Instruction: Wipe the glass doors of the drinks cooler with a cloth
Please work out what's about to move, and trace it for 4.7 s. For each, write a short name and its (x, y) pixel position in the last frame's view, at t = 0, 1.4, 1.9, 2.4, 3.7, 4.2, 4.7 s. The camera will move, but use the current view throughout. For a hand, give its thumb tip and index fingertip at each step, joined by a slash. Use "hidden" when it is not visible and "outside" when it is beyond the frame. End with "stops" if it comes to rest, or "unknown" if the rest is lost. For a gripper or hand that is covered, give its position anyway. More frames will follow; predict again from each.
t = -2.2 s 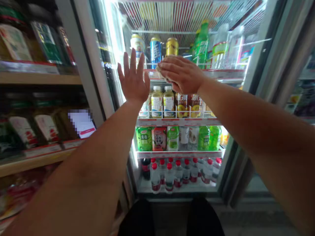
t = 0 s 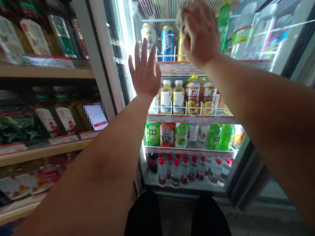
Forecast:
beige cleaning cloth: (183, 16) hidden hidden (176, 25) hidden hidden hidden
left hand: (159, 66)/(155, 44) (150, 50)/(148, 33) (146, 45)/(142, 20) (146, 44)/(142, 19) (142, 47)/(139, 21) (141, 45)/(134, 24) (137, 46)/(134, 24)

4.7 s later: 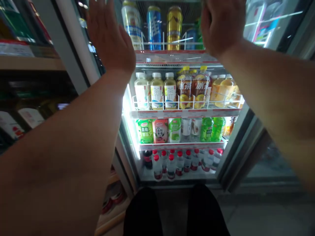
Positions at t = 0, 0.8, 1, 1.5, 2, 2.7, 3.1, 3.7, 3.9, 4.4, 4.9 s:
beige cleaning cloth: hidden (230, 6) (199, 24) outside outside (256, 16) (265, 31) (229, 54) (263, 44) (236, 17) (197, 27)
left hand: (117, 29)/outside (119, 31)/(111, 2) (117, 31)/(110, 2) (117, 31)/(109, 3) (118, 32)/(110, 4) (117, 32)/(110, 5) (119, 33)/(109, 6) (136, 62)/(123, 40) (134, 69)/(125, 49) (134, 73)/(128, 48) (133, 69)/(125, 51)
right hand: (204, 17)/outside (222, 24)/outside (199, 46)/(187, 28) (237, 14)/outside (268, 19)/outside (247, 36)/(251, 16) (250, 53)/(256, 31) (228, 70)/(223, 52) (254, 57)/(259, 38) (211, 47)/(211, 16) (186, 52)/(187, 17)

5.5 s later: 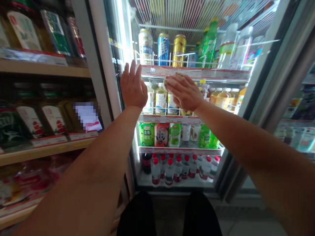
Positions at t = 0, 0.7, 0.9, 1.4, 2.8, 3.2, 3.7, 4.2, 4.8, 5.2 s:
beige cleaning cloth: (169, 81) (164, 74) (162, 80) (158, 91) (168, 110) (184, 109) (190, 117) (200, 122) (226, 114) (230, 121)
left hand: (144, 79)/(140, 66) (144, 80)/(140, 66) (145, 80)/(141, 65) (145, 79)/(139, 66) (145, 105)/(142, 90) (146, 106)/(142, 90) (144, 106)/(141, 90) (146, 105)/(142, 90) (162, 115)/(168, 103) (162, 115)/(168, 103)
right hand: (175, 92)/(165, 80) (168, 89)/(159, 74) (165, 96)/(154, 82) (162, 103)/(151, 92) (170, 122)/(160, 115) (183, 121)/(174, 111) (194, 125)/(186, 119) (202, 128)/(197, 122) (218, 126)/(221, 115) (229, 131)/(230, 121)

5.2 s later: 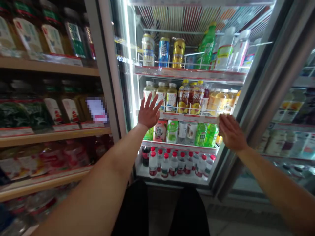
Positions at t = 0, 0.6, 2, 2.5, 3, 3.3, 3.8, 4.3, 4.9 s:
beige cleaning cloth: (221, 120) (230, 101) (210, 84) (189, 87) (172, 85) (195, 61) (188, 68) (172, 84) (160, 93)
left hand: (158, 112)/(163, 100) (158, 111)/(163, 100) (158, 112)/(164, 100) (158, 112)/(163, 100) (158, 112)/(163, 100) (158, 112)/(163, 101) (141, 92)/(142, 78) stops
right hand: (220, 130)/(219, 120) (221, 112)/(227, 99) (203, 97)/(205, 83) (192, 97)/(187, 85) (177, 94)/(166, 87) (191, 74)/(189, 58) (185, 82)/(181, 66) (176, 96)/(167, 85) (168, 100)/(154, 93)

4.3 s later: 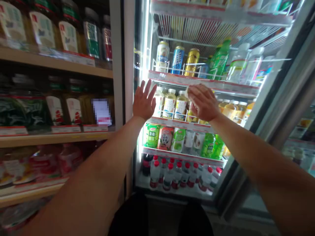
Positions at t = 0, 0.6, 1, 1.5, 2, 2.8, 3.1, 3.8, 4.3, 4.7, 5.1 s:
beige cleaning cloth: (190, 92) (176, 100) (163, 93) (162, 77) (198, 52) (210, 78) (217, 78) (231, 77) (242, 79) (251, 90) (255, 92)
right hand: (192, 104)/(184, 93) (183, 108)/(171, 100) (169, 101)/(159, 95) (168, 86)/(157, 73) (196, 67)/(193, 53) (212, 91)/(204, 79) (219, 90)/(215, 76) (227, 91)/(229, 75) (238, 92)/(238, 78) (246, 100)/(247, 86) (249, 103)/(250, 89)

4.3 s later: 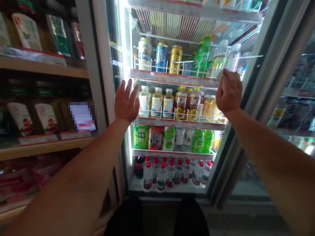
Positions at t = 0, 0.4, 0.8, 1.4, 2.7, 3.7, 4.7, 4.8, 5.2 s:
beige cleaning cloth: (221, 75) (230, 86) (234, 87) (233, 53) (171, 72) (133, 56) (132, 116) (131, 117) (141, 122)
left hand: (141, 99)/(139, 84) (140, 99)/(139, 84) (140, 99)/(139, 84) (140, 98)/(138, 85) (183, 92)/(184, 74) (147, 71)/(143, 57) (140, 125)/(141, 115) (140, 126)/(143, 116) (148, 131)/(150, 121)
right hand: (219, 88)/(218, 75) (227, 96)/(227, 82) (230, 98)/(230, 84) (225, 65)/(226, 54) (178, 73)/(176, 60) (205, 101)/(204, 84) (205, 101)/(203, 85) (206, 102)/(204, 85) (194, 106)/(202, 93)

